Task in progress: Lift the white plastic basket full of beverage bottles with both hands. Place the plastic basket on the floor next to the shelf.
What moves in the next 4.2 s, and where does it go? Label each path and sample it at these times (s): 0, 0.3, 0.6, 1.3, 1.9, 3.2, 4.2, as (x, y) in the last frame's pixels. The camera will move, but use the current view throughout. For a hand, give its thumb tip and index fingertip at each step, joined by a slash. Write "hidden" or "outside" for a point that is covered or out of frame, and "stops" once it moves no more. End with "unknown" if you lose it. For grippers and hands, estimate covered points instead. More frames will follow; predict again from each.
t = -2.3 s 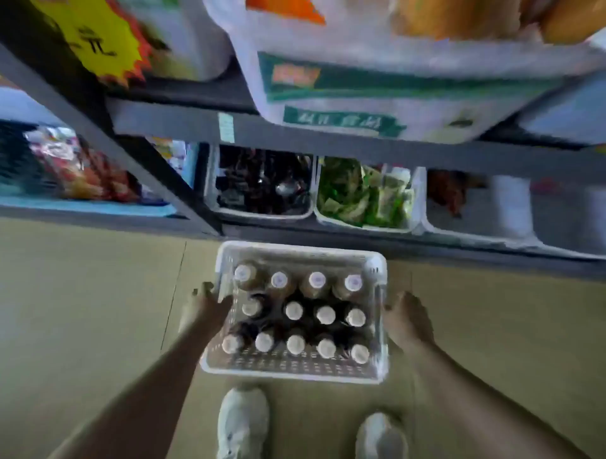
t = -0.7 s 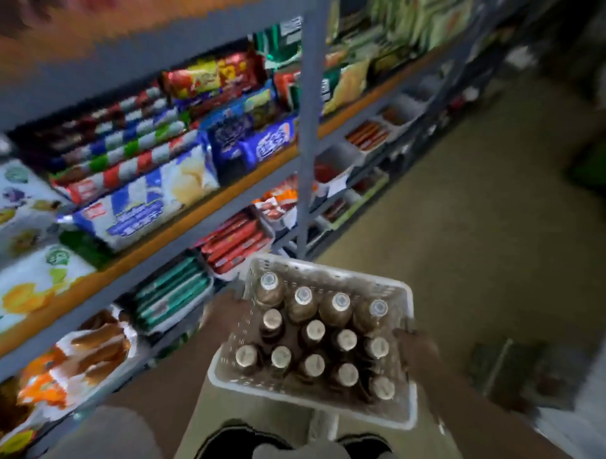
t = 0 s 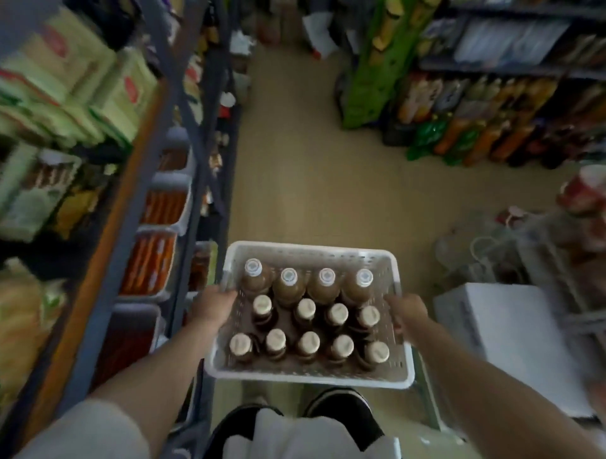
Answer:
white plastic basket: (311, 315) (357, 218) (413, 143) (502, 91) outside outside outside
left hand: (236, 287)/(233, 302) (306, 182)/(304, 189) (372, 104)/(371, 108) (491, 49)/(485, 56) outside outside outside
right hand: (385, 297)/(390, 312) (421, 218)/(423, 225) (474, 149)/(472, 152) (546, 106)/(546, 104) outside outside outside

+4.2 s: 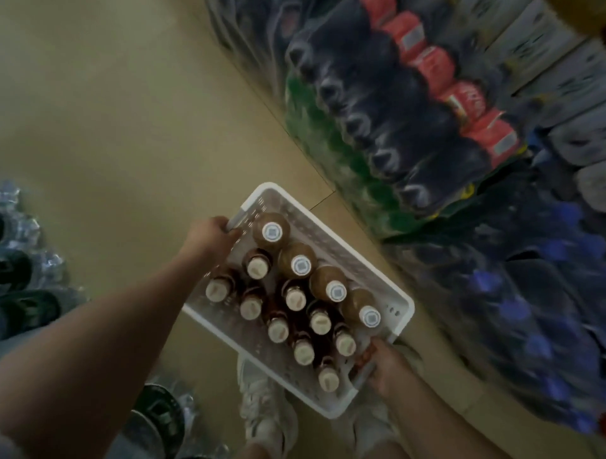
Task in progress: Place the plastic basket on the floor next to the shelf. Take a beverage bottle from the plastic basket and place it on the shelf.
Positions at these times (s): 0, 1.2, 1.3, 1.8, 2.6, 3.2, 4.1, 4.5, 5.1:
white plastic basket: (297, 299) (311, 279) stops
white-label tea bottle: (271, 231) (273, 229) (269, 231) (556, 59) hidden hidden hidden hidden hidden
white-label tea bottle: (329, 285) (328, 264) (333, 262) hidden hidden hidden hidden hidden hidden
left hand: (239, 228)/(230, 238) (269, 219)/(273, 206) (271, 224)/(272, 211) unknown
right hand: (370, 335)/(360, 347) (327, 266)/(333, 248) (336, 266)/(346, 246) unknown

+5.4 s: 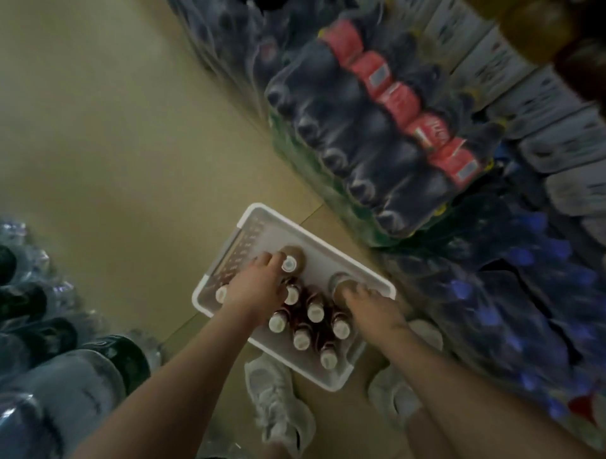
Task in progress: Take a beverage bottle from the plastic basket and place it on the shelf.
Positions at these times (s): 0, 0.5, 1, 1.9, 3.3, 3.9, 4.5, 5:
white-label tea bottle: (343, 289) (366, 298) outside hidden hidden hidden hidden hidden
left hand: (284, 282)/(282, 254) (287, 263)/(289, 247) outside/(527, 317) unknown
right hand: (360, 305)/(348, 289) (375, 310)/(377, 282) outside unknown

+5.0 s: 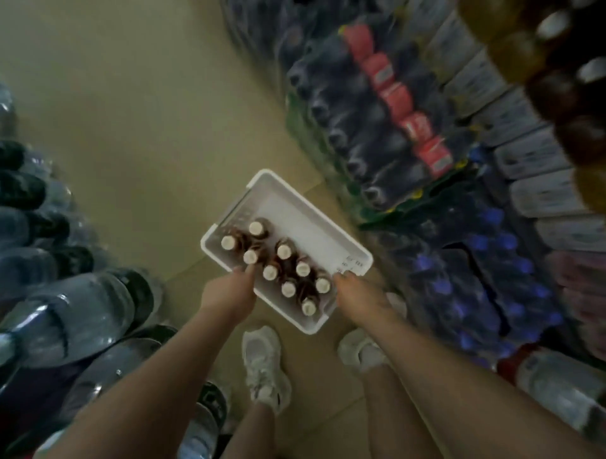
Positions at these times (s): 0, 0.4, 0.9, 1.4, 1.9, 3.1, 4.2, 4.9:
brown Nescafe coffee bottle: (322, 282) (322, 276) (355, 251) outside hidden hidden hidden hidden
brown Nescafe coffee bottle: (303, 268) (303, 268) (306, 263) (587, 129) hidden hidden hidden hidden
brown Nescafe coffee bottle: (285, 251) (285, 251) (285, 251) (285, 251) (285, 251) (285, 251) (285, 251) (301, 248)
left hand: (250, 283)/(252, 267) (283, 286)/(289, 267) (307, 265)/(311, 253) (558, 183)/(546, 137) unknown
right hand: (340, 292)/(337, 281) (327, 288)/(322, 274) (359, 263)/(371, 245) outside unknown

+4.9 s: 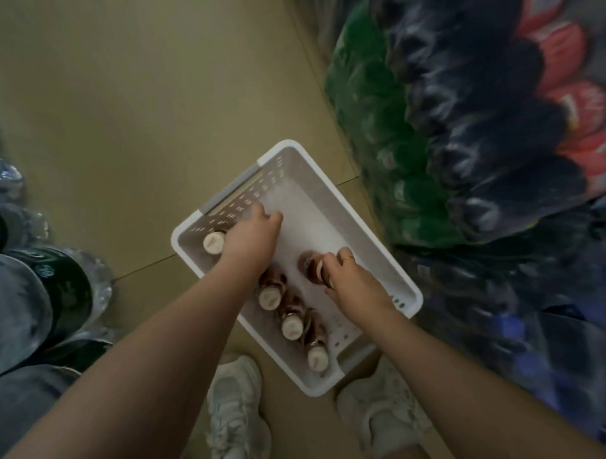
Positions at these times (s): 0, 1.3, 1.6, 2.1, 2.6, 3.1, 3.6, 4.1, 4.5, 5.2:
brown Nescafe coffee bottle: (218, 242) hidden hidden hidden hidden hidden (177, 248) (221, 237) (248, 243) hidden
brown Nescafe coffee bottle: (238, 256) (238, 256) (238, 256) (238, 256) (238, 256) (238, 256) (238, 256) (279, 250) (395, 272) hidden

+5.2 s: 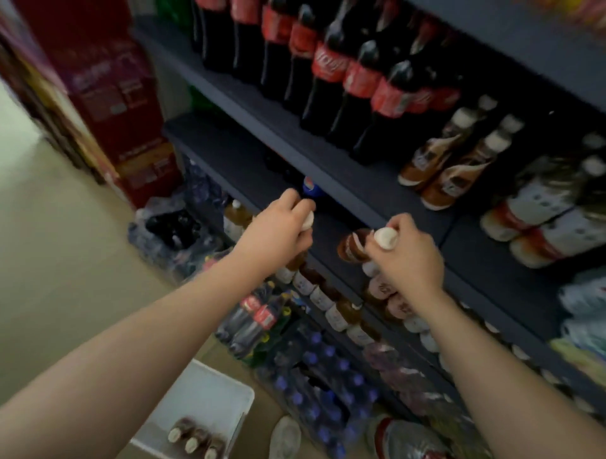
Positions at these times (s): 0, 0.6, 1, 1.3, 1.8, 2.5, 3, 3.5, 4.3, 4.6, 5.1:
brown Nescafe coffee bottle: (299, 237) (415, 176) (406, 163) (413, 160) stops
brown Nescafe coffee bottle: (362, 245) (455, 212) (441, 189) (439, 185) (444, 169) stops
brown Nescafe coffee bottle: (180, 432) (180, 432) (180, 432) (180, 432) (180, 432) (180, 432) (180, 439) (171, 395) (467, 230) (462, 219) (462, 204)
brown Nescafe coffee bottle: (214, 450) (214, 450) (214, 450) (214, 450) (214, 450) (214, 450) (214, 433) (246, 374) (514, 223) (509, 204) (509, 176)
left hand: (305, 230)/(307, 205) (439, 151)/(442, 117) (424, 170)/(410, 138) (424, 172)/(412, 144) (254, 300)/(257, 285) (158, 445)/(164, 433) (179, 434)/(183, 423) (157, 428)/(167, 405) (499, 206)/(513, 178) (496, 194)/(492, 172) (461, 234)/(440, 205)
right hand: (370, 233)/(389, 229) (475, 174)/(485, 176) (444, 177)/(467, 165) (445, 179)/(466, 166) (310, 294)/(317, 297) (207, 450)/(207, 440) (213, 440)/(221, 424) (246, 378)/(261, 362) (537, 182)/(554, 186) (533, 171)/(531, 173) (520, 158)/(525, 145)

